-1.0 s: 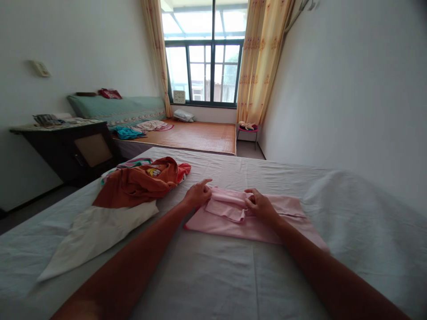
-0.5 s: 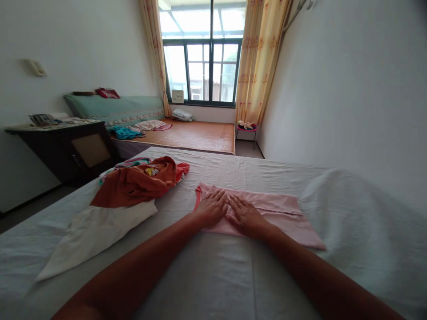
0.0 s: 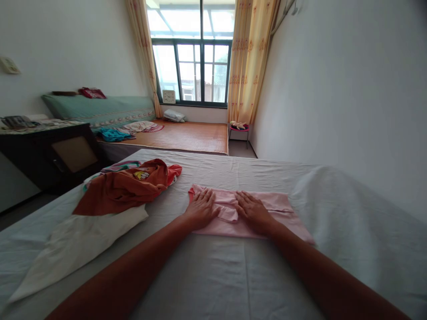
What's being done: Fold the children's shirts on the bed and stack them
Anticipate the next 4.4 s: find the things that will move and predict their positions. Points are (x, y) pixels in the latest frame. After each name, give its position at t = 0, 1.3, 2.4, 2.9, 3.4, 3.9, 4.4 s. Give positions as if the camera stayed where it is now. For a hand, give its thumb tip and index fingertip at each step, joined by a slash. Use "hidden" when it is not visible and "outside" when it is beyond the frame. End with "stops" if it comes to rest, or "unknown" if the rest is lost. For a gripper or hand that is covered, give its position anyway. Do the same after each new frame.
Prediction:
pink child's shirt: (246, 215) (249, 213) (211, 216) (213, 207) (217, 212) (217, 211) (216, 204)
left hand: (220, 209)/(216, 195) (219, 211)/(221, 199) (200, 196)/(198, 184) (211, 206)/(216, 195) (210, 204)/(202, 192) (207, 201)/(202, 189) (203, 194)/(200, 184)
right hand: (236, 206)/(234, 195) (283, 207)/(294, 211) (212, 180)/(209, 184) (212, 212)/(208, 201) (233, 198)/(235, 190) (229, 200)/(235, 191) (233, 194)/(231, 192)

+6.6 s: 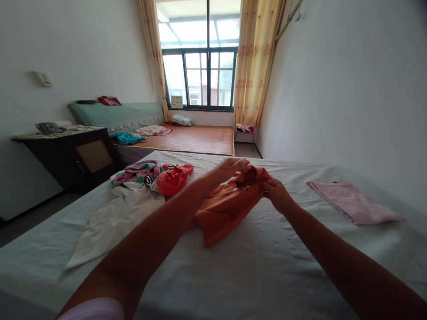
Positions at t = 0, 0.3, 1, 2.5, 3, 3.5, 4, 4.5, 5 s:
orange cartoon T-shirt: (230, 203) (235, 199) (242, 193) (241, 191) (260, 194) (271, 137) (244, 211) (237, 214) (237, 212)
left hand: (247, 162)/(249, 167) (221, 177)/(221, 174) (215, 154)/(215, 154) (225, 211)/(226, 211) (217, 198)/(216, 200) (210, 122)/(217, 117) (207, 209)/(211, 208) (209, 174)/(210, 166) (220, 169)/(220, 163)

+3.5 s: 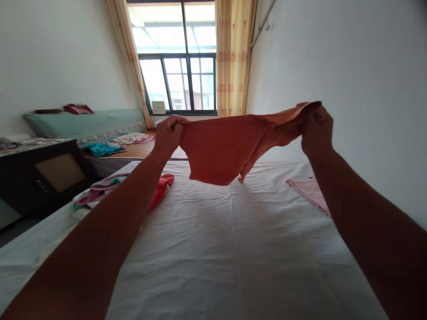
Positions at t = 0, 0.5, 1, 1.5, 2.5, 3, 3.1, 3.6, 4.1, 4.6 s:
orange cartoon T-shirt: (237, 144) (224, 221) (222, 222) (222, 221) (223, 216) (224, 215) (225, 213) (223, 213) (222, 203) (224, 199)
left hand: (180, 130)/(188, 124) (182, 226)/(189, 224) (191, 182)/(192, 174) (202, 176)/(202, 170) (225, 222)/(230, 207) (220, 224)/(225, 210) (213, 221)/(218, 207) (191, 253)/(197, 241) (184, 234)/(189, 232) (187, 197)/(189, 186)
right hand: (304, 110)/(298, 109) (282, 212)/(277, 219) (251, 181)/(252, 172) (248, 173)/(244, 167) (251, 192)/(248, 184) (258, 208)/(251, 197) (265, 205)/(259, 196) (293, 259)/(281, 251) (266, 202)/(264, 202) (268, 205)/(262, 190)

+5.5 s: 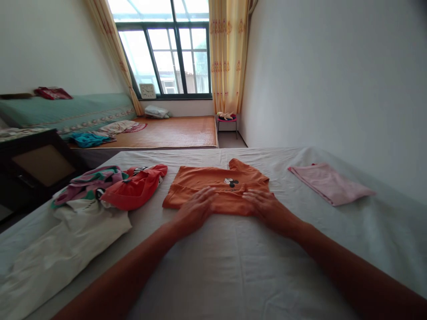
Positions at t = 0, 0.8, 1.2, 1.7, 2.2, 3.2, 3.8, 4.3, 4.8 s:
orange cartoon T-shirt: (220, 189) (221, 189) (223, 201) (226, 203) (227, 202) (226, 202) (226, 208) stops
left hand: (210, 207)/(217, 194) (175, 209)/(183, 208) (187, 220)/(192, 220) (202, 204)/(204, 195) (210, 186)/(209, 178) (183, 176)/(186, 171) (172, 202)/(185, 197) (167, 197)/(179, 194) (170, 189)/(176, 183)
right hand: (254, 207)/(245, 197) (276, 210)/(259, 210) (277, 212)/(267, 210) (267, 194)/(262, 190) (256, 173)/(256, 170) (249, 173)/(251, 174) (278, 210)/(268, 212) (274, 198)/(268, 202) (268, 188)/(265, 188)

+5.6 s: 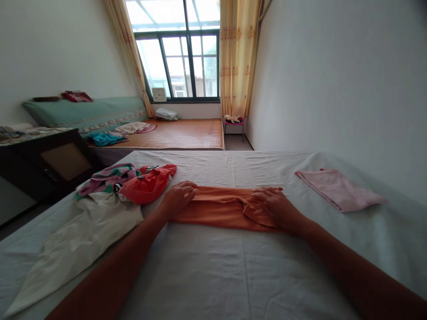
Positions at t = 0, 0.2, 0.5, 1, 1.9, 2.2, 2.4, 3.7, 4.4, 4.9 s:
orange cartoon T-shirt: (227, 208) (227, 207) (228, 206) (230, 208) (228, 208) (228, 208) (233, 208) (263, 210) (274, 206) (351, 184)
left hand: (197, 193)/(200, 195) (206, 204)/(212, 196) (203, 201)/(207, 192) (192, 195)/(192, 187) (188, 198)/(187, 185) (189, 194)/(186, 180) (193, 187)/(194, 177) (249, 217)/(249, 200) (241, 207)/(242, 195) (241, 211)/(243, 201)
right hand: (259, 205)/(252, 201) (251, 216)/(242, 213) (253, 207)/(247, 196) (273, 195)/(270, 184) (253, 218)/(243, 204) (254, 217)/(244, 205) (263, 202)/(252, 195) (256, 209)/(252, 195) (278, 186)/(283, 183) (368, 180)/(379, 179)

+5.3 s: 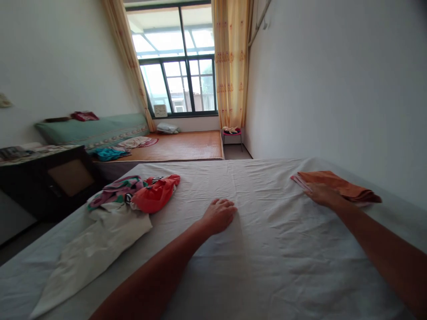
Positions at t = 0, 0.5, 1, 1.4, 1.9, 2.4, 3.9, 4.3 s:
red T-shirt with lettered sleeves: (156, 193) (160, 192) (198, 200) (258, 201) (250, 201) (240, 187) (239, 198) (236, 198)
left hand: (234, 215)/(239, 211) (157, 191)/(154, 191) (239, 215)/(244, 213) (197, 190)/(201, 187) (206, 197)/(208, 197) (194, 179)/(193, 170) (186, 197)/(188, 198) (184, 210)/(186, 202)

